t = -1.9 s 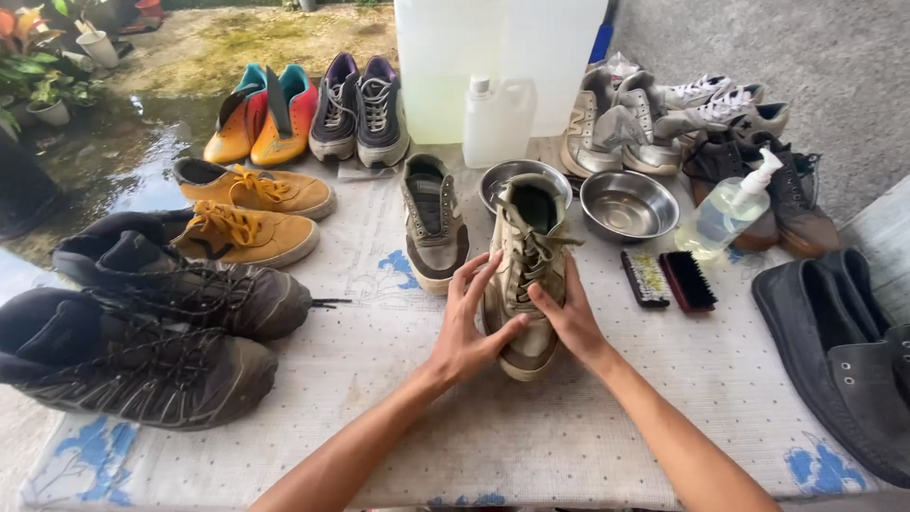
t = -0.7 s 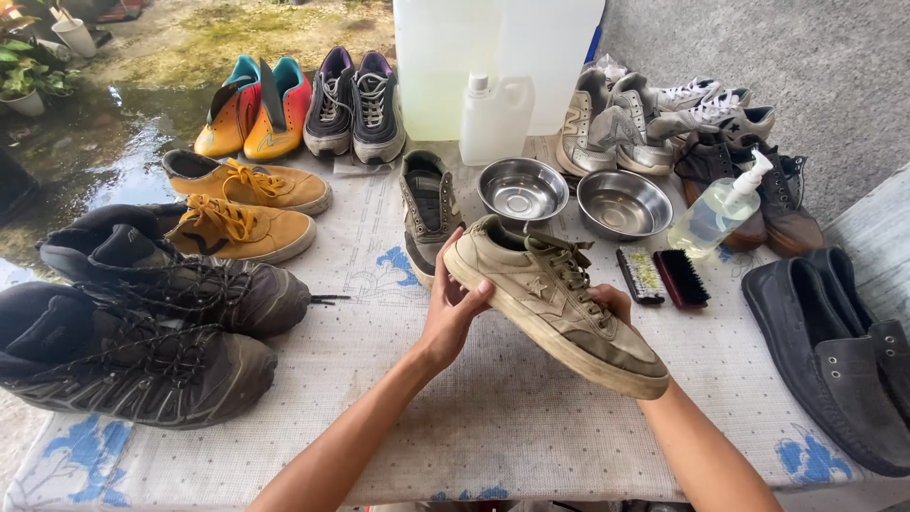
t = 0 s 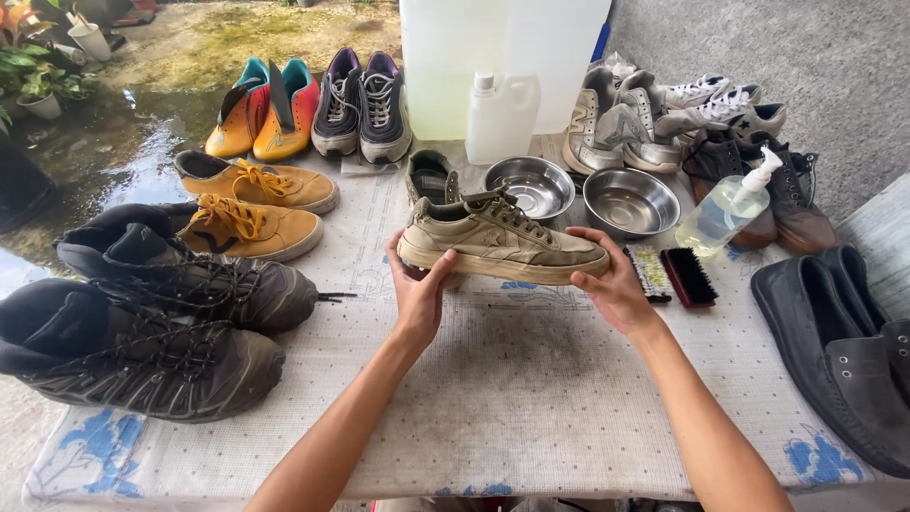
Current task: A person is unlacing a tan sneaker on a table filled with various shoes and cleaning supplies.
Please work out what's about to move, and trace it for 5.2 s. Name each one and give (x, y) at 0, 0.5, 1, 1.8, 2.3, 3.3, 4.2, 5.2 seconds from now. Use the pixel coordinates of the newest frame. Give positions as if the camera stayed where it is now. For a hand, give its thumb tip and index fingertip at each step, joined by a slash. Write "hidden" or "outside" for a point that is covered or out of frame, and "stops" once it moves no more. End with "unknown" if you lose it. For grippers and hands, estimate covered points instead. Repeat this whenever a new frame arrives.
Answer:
tan sneaker with olive laces: (502, 242) (497, 248) (498, 248) (474, 251) (516, 258) (523, 333) stops
olive shoelace: (509, 215) (509, 215) (509, 215) (509, 215) (509, 215) (529, 304) (522, 298) (527, 295)
left hand: (454, 254)/(404, 230) (449, 263)/(417, 229) (433, 244)/(418, 220) (452, 258)/(397, 223) (477, 272)/(457, 205) (522, 325)/(515, 275) (519, 292)/(514, 289) (514, 293)/(511, 288)
right hand: (566, 277)/(571, 230) (559, 308)/(560, 240) (537, 310)/(558, 232) (526, 320)/(529, 300) (531, 317)/(544, 231) (533, 322)/(541, 272) (526, 292)/(527, 275) (537, 286)/(538, 282)

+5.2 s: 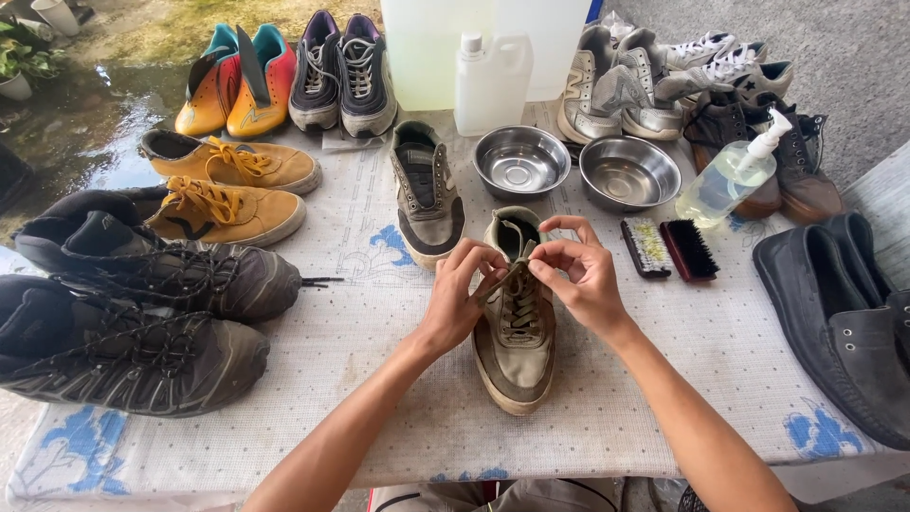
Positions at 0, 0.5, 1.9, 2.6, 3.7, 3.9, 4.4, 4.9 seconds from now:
left hand: (506, 274)/(503, 269) (513, 279)/(511, 276) (519, 280)/(508, 284) (495, 268)/(491, 250) (499, 264)/(494, 262) (503, 267)/(498, 264) (492, 252)/(489, 261) (516, 285)/(469, 294)
right hand: (531, 266)/(531, 261) (516, 276)/(525, 263) (540, 252)/(531, 237) (568, 234)/(566, 215) (552, 249)/(548, 248) (517, 273)/(508, 246) (546, 246)/(541, 241) (551, 241)/(553, 258)

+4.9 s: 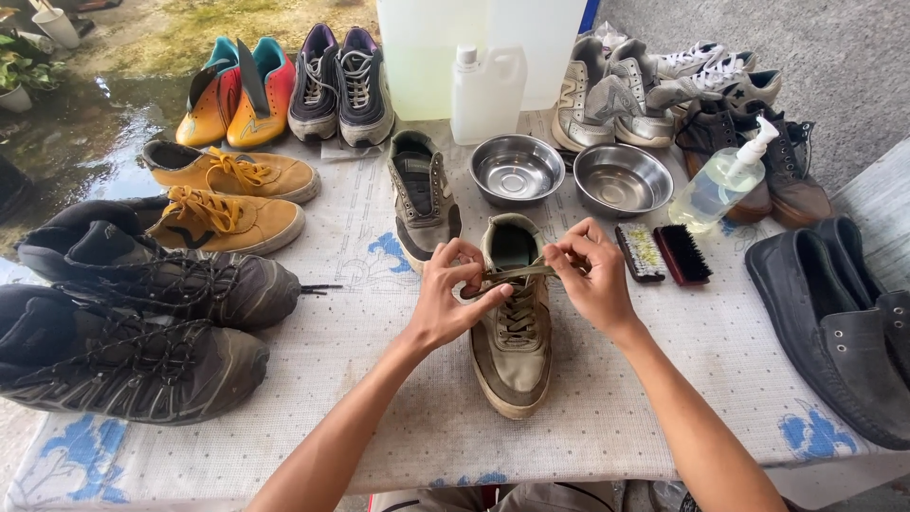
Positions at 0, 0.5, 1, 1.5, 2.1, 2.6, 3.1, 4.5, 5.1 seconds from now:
olive shoelace: (516, 282) (513, 284) (515, 288) (513, 297) (520, 294) (521, 295) (520, 297) (519, 299) (537, 285)
left hand: (511, 290)/(465, 299) (489, 278)/(479, 282) (453, 256)/(427, 270) (496, 278)/(507, 258) (507, 283)/(498, 271) (514, 282)/(506, 269) (512, 283)/(503, 269) (513, 286)/(503, 274) (502, 285)/(493, 276)
right hand: (545, 247)/(548, 263) (514, 280)/(515, 263) (572, 276)/(581, 279) (506, 283)/(507, 276) (537, 258)/(537, 269) (517, 267)/(520, 268) (525, 265)/(527, 247) (515, 270)/(520, 275) (641, 207)/(638, 210)

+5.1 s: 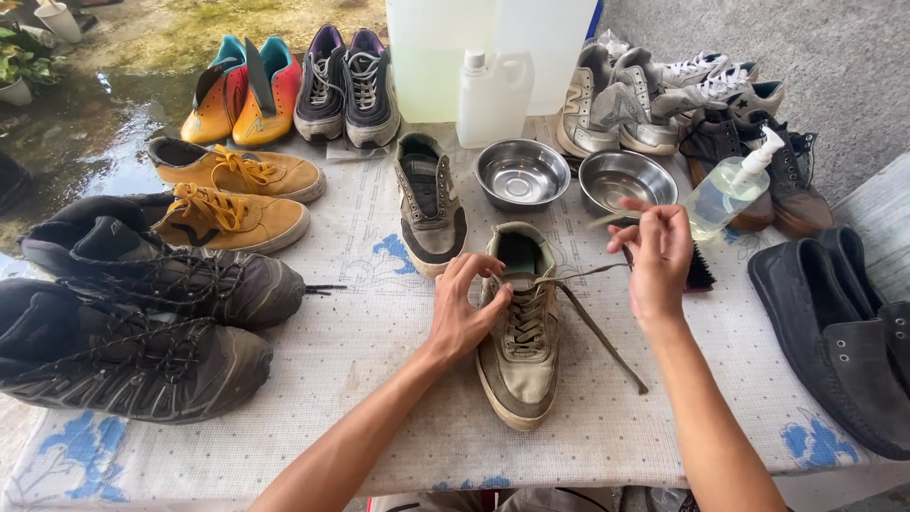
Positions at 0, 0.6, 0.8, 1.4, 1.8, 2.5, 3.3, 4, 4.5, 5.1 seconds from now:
olive shoelace: (543, 289) (527, 311) (532, 306) (533, 306) (531, 305) (529, 302) (521, 299) stops
left hand: (509, 288)/(500, 279) (514, 291)/(520, 275) (526, 291)/(520, 287) (536, 288)/(534, 283) (533, 276)/(527, 278) (536, 284)/(518, 268) (488, 257)/(484, 258) (511, 271)/(506, 274) (513, 270)/(521, 258) (507, 265)/(500, 268)
right hand: (650, 213)/(646, 216) (589, 287)/(544, 282) (552, 274)/(546, 254) (553, 262)/(543, 271) (538, 289)/(542, 277) (532, 290)/(543, 278) (532, 292)/(542, 277) (528, 294)/(534, 277) stops

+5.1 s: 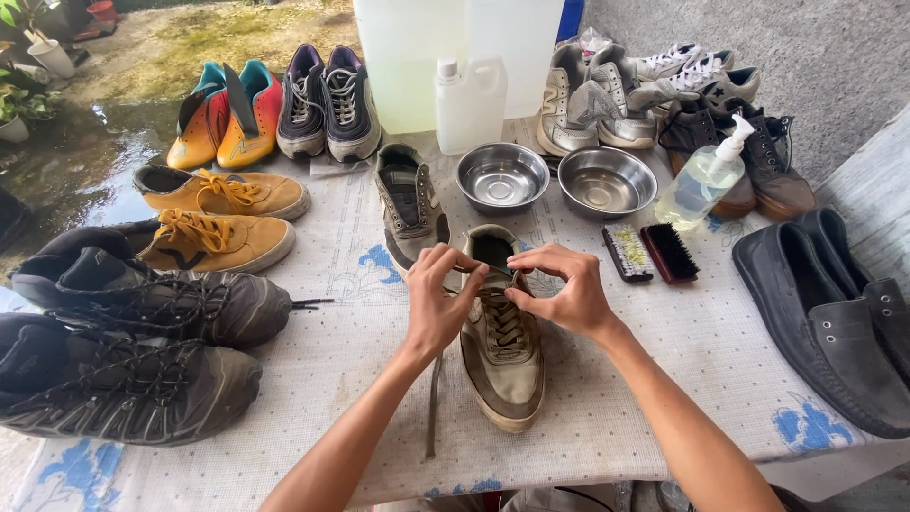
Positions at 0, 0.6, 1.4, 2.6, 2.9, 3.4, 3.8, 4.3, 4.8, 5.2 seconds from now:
olive shoelace: (498, 303) (502, 305) (471, 303) (481, 310) (483, 309) (491, 318) (487, 321) (494, 316) (503, 316) (504, 317)
left hand: (484, 267)/(477, 270) (494, 275)/(502, 265) (430, 240)/(434, 238) (472, 285)/(484, 275) (475, 287)/(483, 277) (482, 313)/(489, 285) (477, 280)/(488, 271) (489, 314)/(479, 300) (499, 323)/(482, 301) (498, 319)/(479, 301)
right hand: (504, 293)/(511, 271) (505, 295)/(507, 271) (514, 290)/(523, 276) (497, 315)/(499, 303) (498, 306)/(520, 324) (497, 318)/(504, 306) (484, 325)/(501, 314) (490, 308)/(494, 306) (493, 312)/(494, 307) (500, 317)/(502, 313)

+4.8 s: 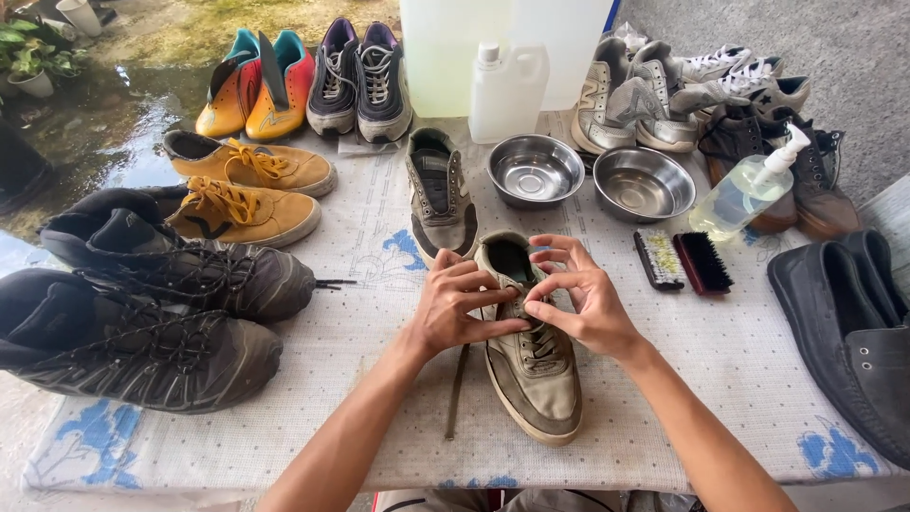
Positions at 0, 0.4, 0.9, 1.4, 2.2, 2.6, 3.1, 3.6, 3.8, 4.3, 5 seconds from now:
olive shoelace: (535, 316) (536, 317) (531, 323) (533, 315) (534, 319) (541, 313) (537, 322) (545, 308) (544, 309) (536, 320) (551, 303)
left hand: (532, 323)/(515, 299) (533, 319)/(513, 298) (527, 316)/(516, 280) (531, 319)/(520, 298) (529, 319)/(521, 302) (531, 318)/(517, 299) (529, 320)/(519, 302) (531, 315)/(517, 296) (531, 317)/(515, 299) (531, 318)/(516, 302) (527, 310)/(511, 295)
right hand: (525, 310)/(526, 305) (531, 316)/(535, 312) (514, 331)/(531, 318) (519, 303)/(532, 302) (527, 310)/(533, 310) (569, 302)/(572, 311) (525, 309)/(537, 307) (555, 288)/(558, 296) (550, 288)/(552, 297) (524, 303)/(532, 306) (600, 270)/(584, 278)

